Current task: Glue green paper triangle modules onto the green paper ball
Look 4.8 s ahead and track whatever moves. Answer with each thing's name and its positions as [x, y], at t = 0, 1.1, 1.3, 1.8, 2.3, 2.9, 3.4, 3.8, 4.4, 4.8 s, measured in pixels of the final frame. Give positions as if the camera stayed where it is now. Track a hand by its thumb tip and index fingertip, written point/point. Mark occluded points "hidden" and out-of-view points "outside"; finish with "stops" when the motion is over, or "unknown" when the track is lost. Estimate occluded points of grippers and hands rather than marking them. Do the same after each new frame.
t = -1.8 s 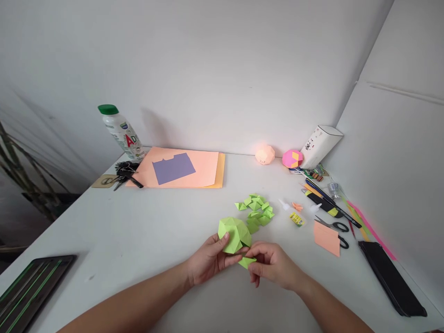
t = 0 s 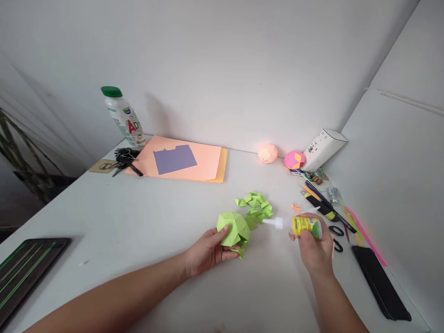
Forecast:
glue bottle with yellow label: [302, 227] [270, 265] [269, 266] [270, 264] [275, 261] [278, 263] [279, 257] [295, 215] [289, 215] [293, 216]
right hand: [299, 228]/[300, 219] [265, 275]/[273, 256] [263, 278]/[272, 257] [264, 274]/[272, 255] [266, 273]/[273, 252] [265, 273]/[274, 253] [269, 264]/[276, 248] [297, 214]/[293, 219] [285, 217]/[291, 216] [243, 263]/[247, 255]

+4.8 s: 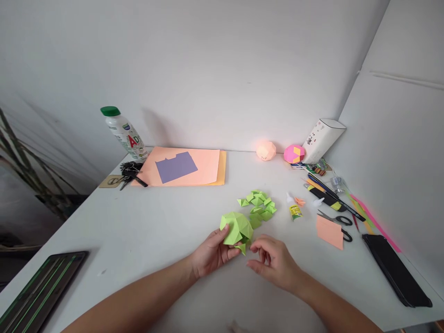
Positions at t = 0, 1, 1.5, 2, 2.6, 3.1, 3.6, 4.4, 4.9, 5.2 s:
green paper ball: [237, 228] [232, 234] [234, 238] [234, 240] [247, 240] [246, 255] [241, 250] stops
green paper triangle module: [241, 248] [246, 249] [247, 249] [249, 248] [263, 248] [262, 256] [261, 246] [252, 255] stops
left hand: [232, 224]/[241, 232] [232, 239]/[242, 235] [232, 242]/[244, 239] [236, 250]/[247, 246] [233, 241]/[244, 224] [242, 274]/[248, 229] [237, 254]/[244, 224] [234, 240]/[239, 225] stops
right hand: [249, 260]/[253, 253] [251, 251]/[254, 254] [252, 248]/[253, 251] [255, 246]/[256, 251] [268, 250]/[271, 252] [267, 251]/[272, 259] [266, 246]/[267, 251] [258, 256]/[256, 259] [258, 250]/[258, 258] [257, 249]/[259, 259]

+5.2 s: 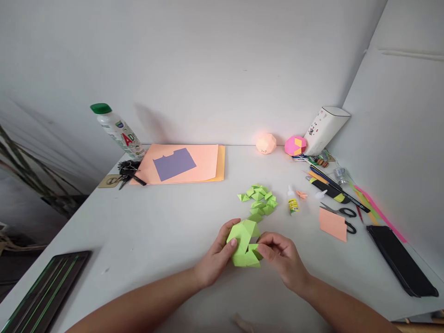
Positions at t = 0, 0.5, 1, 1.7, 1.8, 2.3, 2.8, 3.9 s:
green paper ball: [243, 243] [243, 244] [245, 246] [245, 248] [245, 248] [245, 249] [245, 249] [254, 245]
left hand: [234, 237]/[238, 222] [236, 239]/[236, 222] [238, 242]/[240, 226] [239, 244]/[241, 223] [240, 245]/[241, 224] [241, 245]/[243, 226] [241, 246]/[243, 227] [247, 262]/[244, 227]
right hand: [258, 245]/[261, 255] [256, 247]/[258, 255] [256, 246]/[259, 245] [253, 249]/[259, 245] [253, 250]/[258, 246] [252, 250]/[258, 246] [252, 251]/[259, 247] [258, 256]/[257, 227]

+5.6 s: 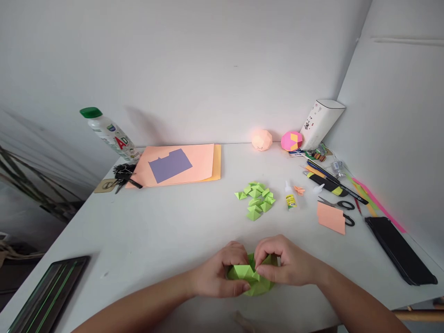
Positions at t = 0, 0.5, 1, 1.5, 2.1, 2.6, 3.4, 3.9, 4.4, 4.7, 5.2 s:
right hand: [260, 272]/[259, 276] [262, 276]/[266, 279] [262, 276]/[266, 279] [262, 274]/[265, 279] [263, 274]/[265, 279] [263, 274]/[266, 279] [262, 277]/[268, 281] [263, 280]/[268, 283] [252, 279]/[253, 280] [256, 269]/[254, 257] [260, 277]/[258, 264]

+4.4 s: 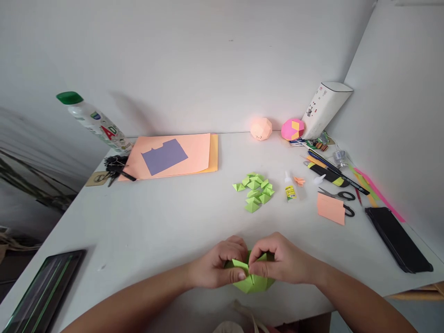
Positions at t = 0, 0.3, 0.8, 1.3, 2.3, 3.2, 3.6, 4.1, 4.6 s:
green paper ball: [251, 274] [252, 270] [251, 274] [250, 275] [251, 281] [251, 244] [247, 233] [245, 237] [242, 246]
left hand: [247, 277]/[237, 277] [245, 268]/[242, 266] [248, 280]/[234, 271] [242, 306]/[237, 278] [245, 298]/[246, 282] [222, 222]/[229, 214] [238, 235]/[250, 222] [240, 248]/[250, 220] [233, 269]/[242, 213]
right hand: [250, 271]/[251, 271] [254, 261]/[252, 249] [259, 268]/[257, 255] [257, 273]/[257, 257] [252, 277]/[255, 264] [260, 236]/[270, 238] [256, 234]/[259, 230] [248, 249]/[253, 228] [246, 262]/[249, 238]

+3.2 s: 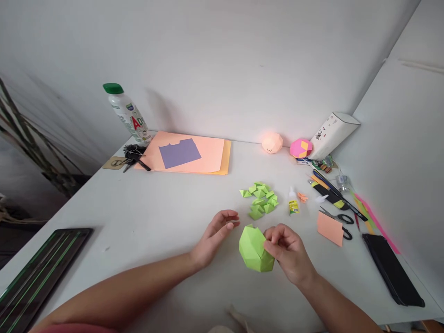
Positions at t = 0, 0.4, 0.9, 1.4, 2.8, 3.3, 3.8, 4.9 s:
green paper ball: [256, 249] [252, 238] [251, 241] [247, 249] [251, 249] [256, 240] [258, 239] [253, 231]
left hand: [231, 224]/[236, 218] [245, 238]/[255, 229] [247, 250]/[255, 226] [239, 269]/[248, 218] [242, 278]/[243, 218] [242, 240]/[254, 235] [241, 243]/[246, 218] [241, 251]/[244, 251]
right hand: [265, 242]/[274, 246] [261, 240]/[263, 237] [253, 252]/[258, 235] [251, 265]/[253, 244] [257, 260]/[255, 242] [269, 231]/[267, 220] [257, 255]/[258, 231] [260, 243]/[247, 239]

